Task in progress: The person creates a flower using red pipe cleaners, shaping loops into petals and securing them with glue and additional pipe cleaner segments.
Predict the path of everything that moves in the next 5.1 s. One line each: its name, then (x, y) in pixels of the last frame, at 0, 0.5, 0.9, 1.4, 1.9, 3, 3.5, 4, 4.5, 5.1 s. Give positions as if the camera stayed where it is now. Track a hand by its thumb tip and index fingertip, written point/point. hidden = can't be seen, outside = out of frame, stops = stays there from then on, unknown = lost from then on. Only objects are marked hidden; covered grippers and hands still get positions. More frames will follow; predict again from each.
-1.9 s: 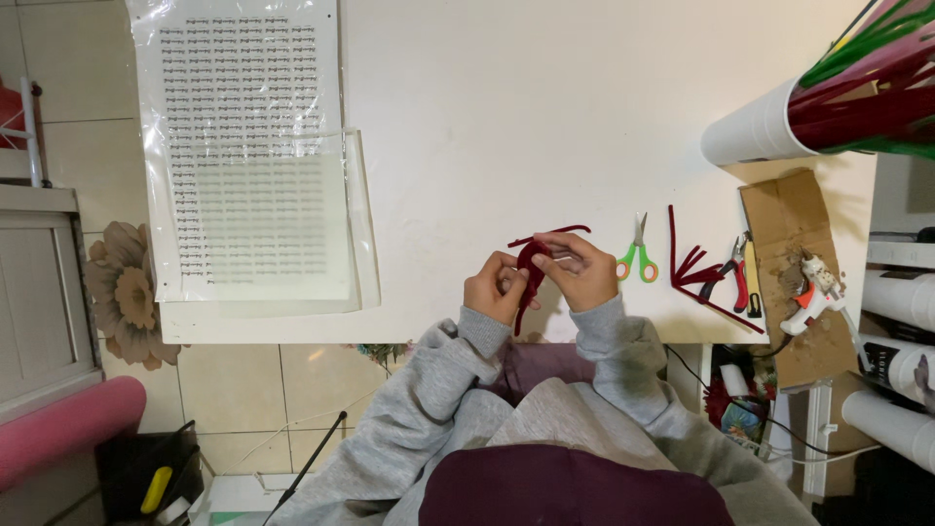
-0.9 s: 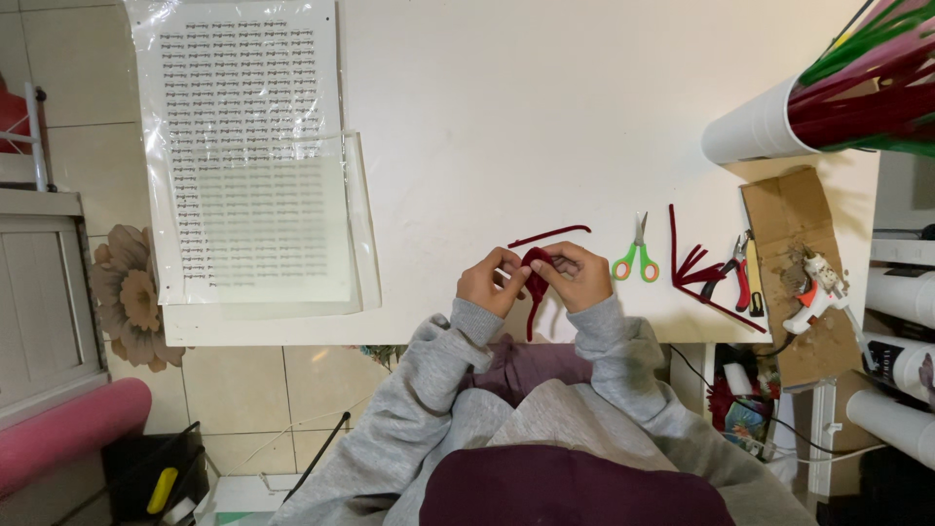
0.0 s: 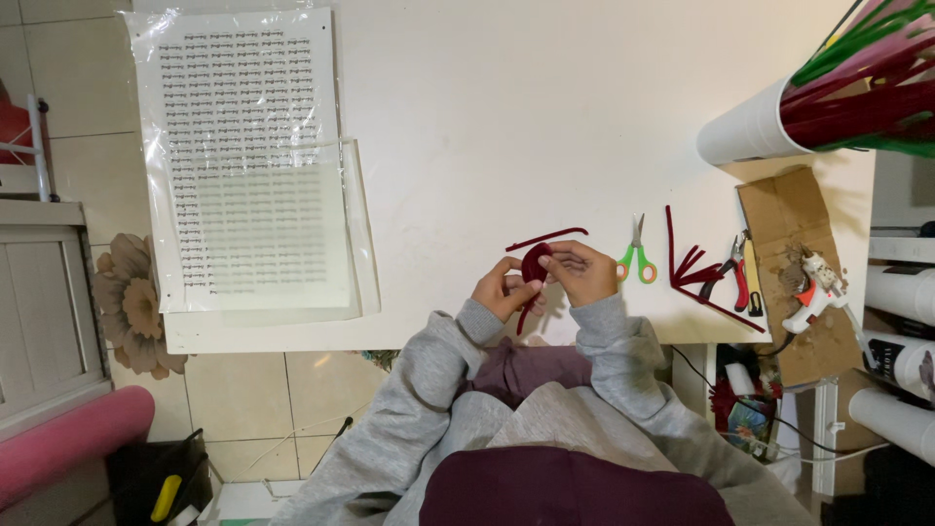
left hand: (548, 288)/(538, 272) (531, 278)/(538, 273) (523, 271)/(534, 270) (527, 273)/(536, 264) (534, 274)/(530, 259) (522, 267)/(513, 259) (523, 268)/(516, 259) (522, 273)/(517, 264) (519, 272)/(515, 264) (531, 269)/(527, 260)
right hand: (544, 259)/(547, 248) (556, 246)/(561, 244) (555, 248)/(561, 247) (549, 241)/(554, 236) (541, 253)/(547, 236) (529, 273)/(533, 263) (528, 274)/(534, 268) (526, 277)/(531, 272) stops

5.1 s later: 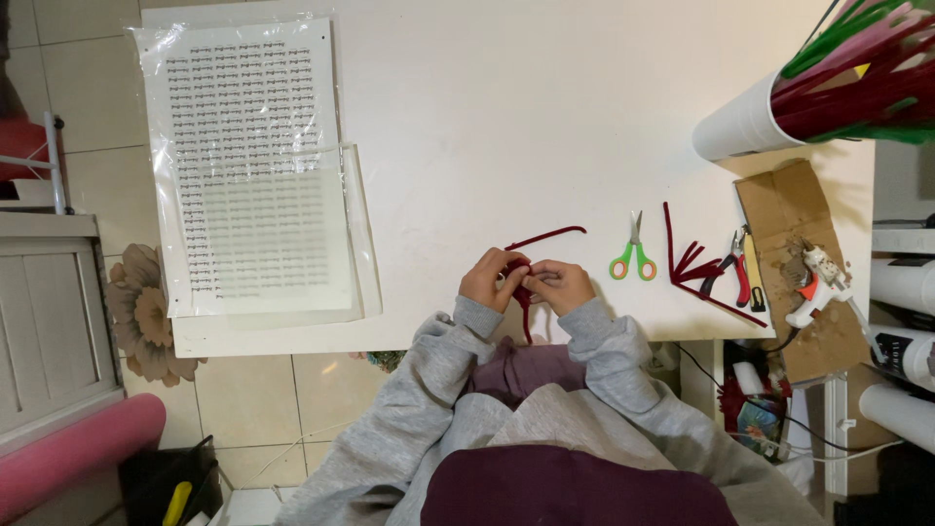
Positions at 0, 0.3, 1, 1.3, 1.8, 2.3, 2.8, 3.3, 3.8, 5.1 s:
red pipe cleaner petal with stem: (522, 283) (527, 291) (578, 256) (589, 250) (594, 241) (585, 236) (625, 186) stops
left hand: (528, 267)/(523, 259) (530, 265)/(528, 264) (534, 286)/(531, 275) (583, 297)/(576, 275) (579, 290)/(575, 268) (566, 285)/(565, 275) (524, 281)/(530, 266) (523, 256)/(521, 247) (522, 263)/(523, 262) (542, 265)/(540, 253)
right hand: (521, 280)/(524, 276) (518, 291)/(517, 288) (574, 250)/(572, 249) (582, 246)/(590, 246) (582, 240)/(591, 244) (575, 233)/(586, 239) (628, 186)/(637, 184) (568, 239)/(567, 235) (564, 252)/(552, 249) (546, 274)/(545, 260)

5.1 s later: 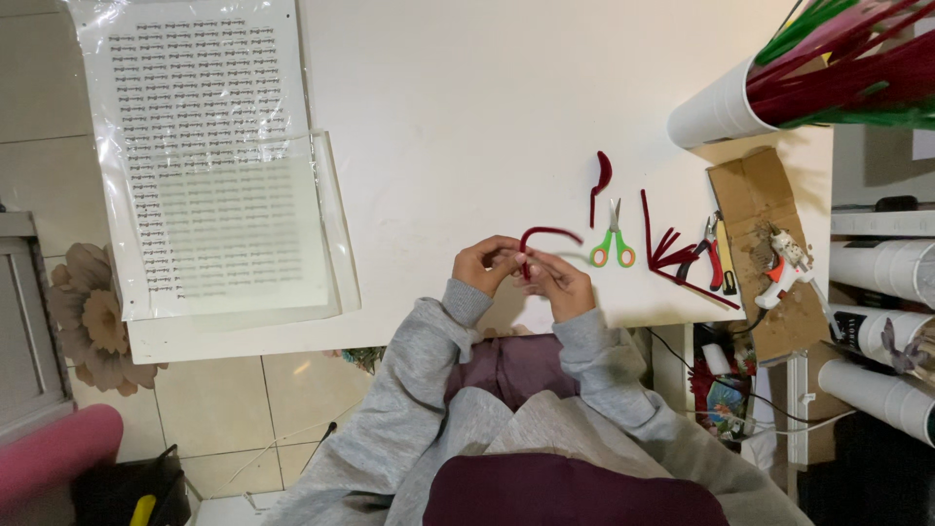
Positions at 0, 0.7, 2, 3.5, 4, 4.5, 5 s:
short red pipe cleaner: (532, 231) (532, 233) (522, 270) (541, 250) (559, 249) stops
left hand: (527, 256)/(524, 245) (523, 248)/(520, 240) (514, 243)/(518, 250) (527, 243)/(521, 229) (506, 268)/(509, 262) (475, 281)/(480, 271) (532, 278)/(552, 263)
right hand: (530, 265)/(529, 251) (533, 271)/(527, 260) (528, 299)/(552, 295) (545, 264)/(558, 266) (883, 81)/outside unknown

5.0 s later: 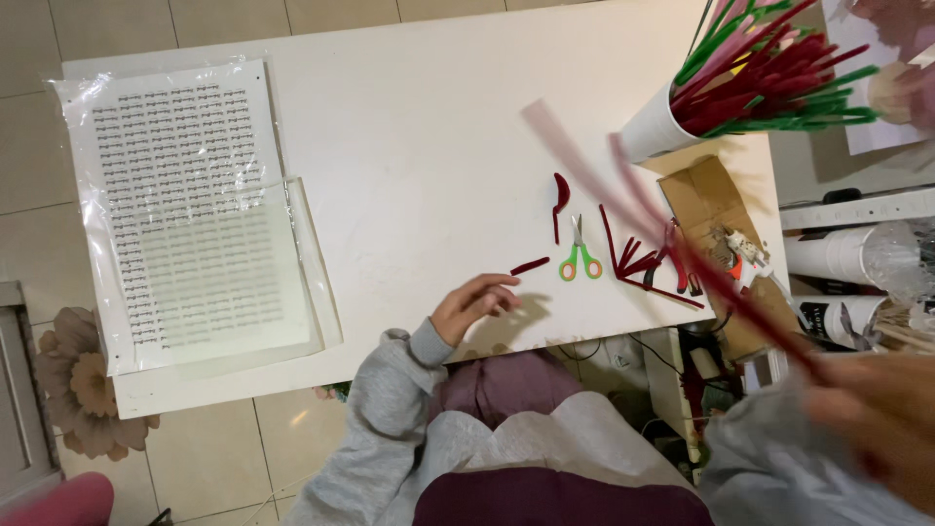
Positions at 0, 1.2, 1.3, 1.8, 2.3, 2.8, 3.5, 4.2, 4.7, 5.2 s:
long red pipe cleaner: (709, 275) (490, 257) (495, 255) (465, 298) (481, 334) (488, 305) (460, 257) (468, 248) (465, 253) (467, 255)
long red pipe cleaner: (657, 238) (420, 232) stops
left hand: (497, 293)/(516, 278) (445, 267)/(458, 266) (452, 276)/(461, 274) (459, 256)/(465, 242) (474, 292)/(487, 308) (480, 302)/(474, 311) (413, 221)/(427, 228) (439, 192)/(443, 199) (438, 202)/(460, 196) (432, 193)/(443, 199)
right hand: (726, 296)/(732, 287) (554, 281)/(556, 272) (557, 278)/(558, 271) (545, 320)/(539, 319) (516, 246)/(527, 207) (512, 240)/(515, 236) (497, 286)/(498, 286) (493, 295)/(494, 292) stops

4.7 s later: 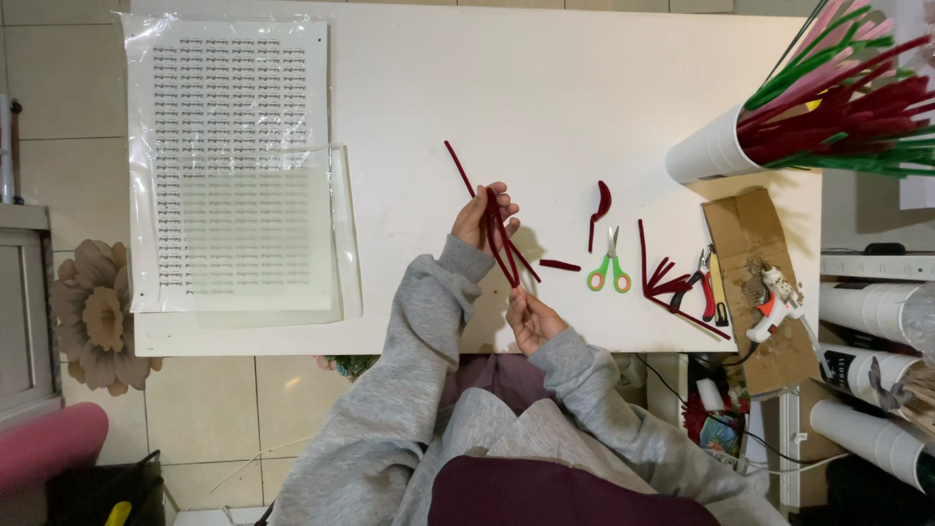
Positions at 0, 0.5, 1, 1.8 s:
left hand: (483, 188)/(505, 185) (477, 177)/(488, 185) stops

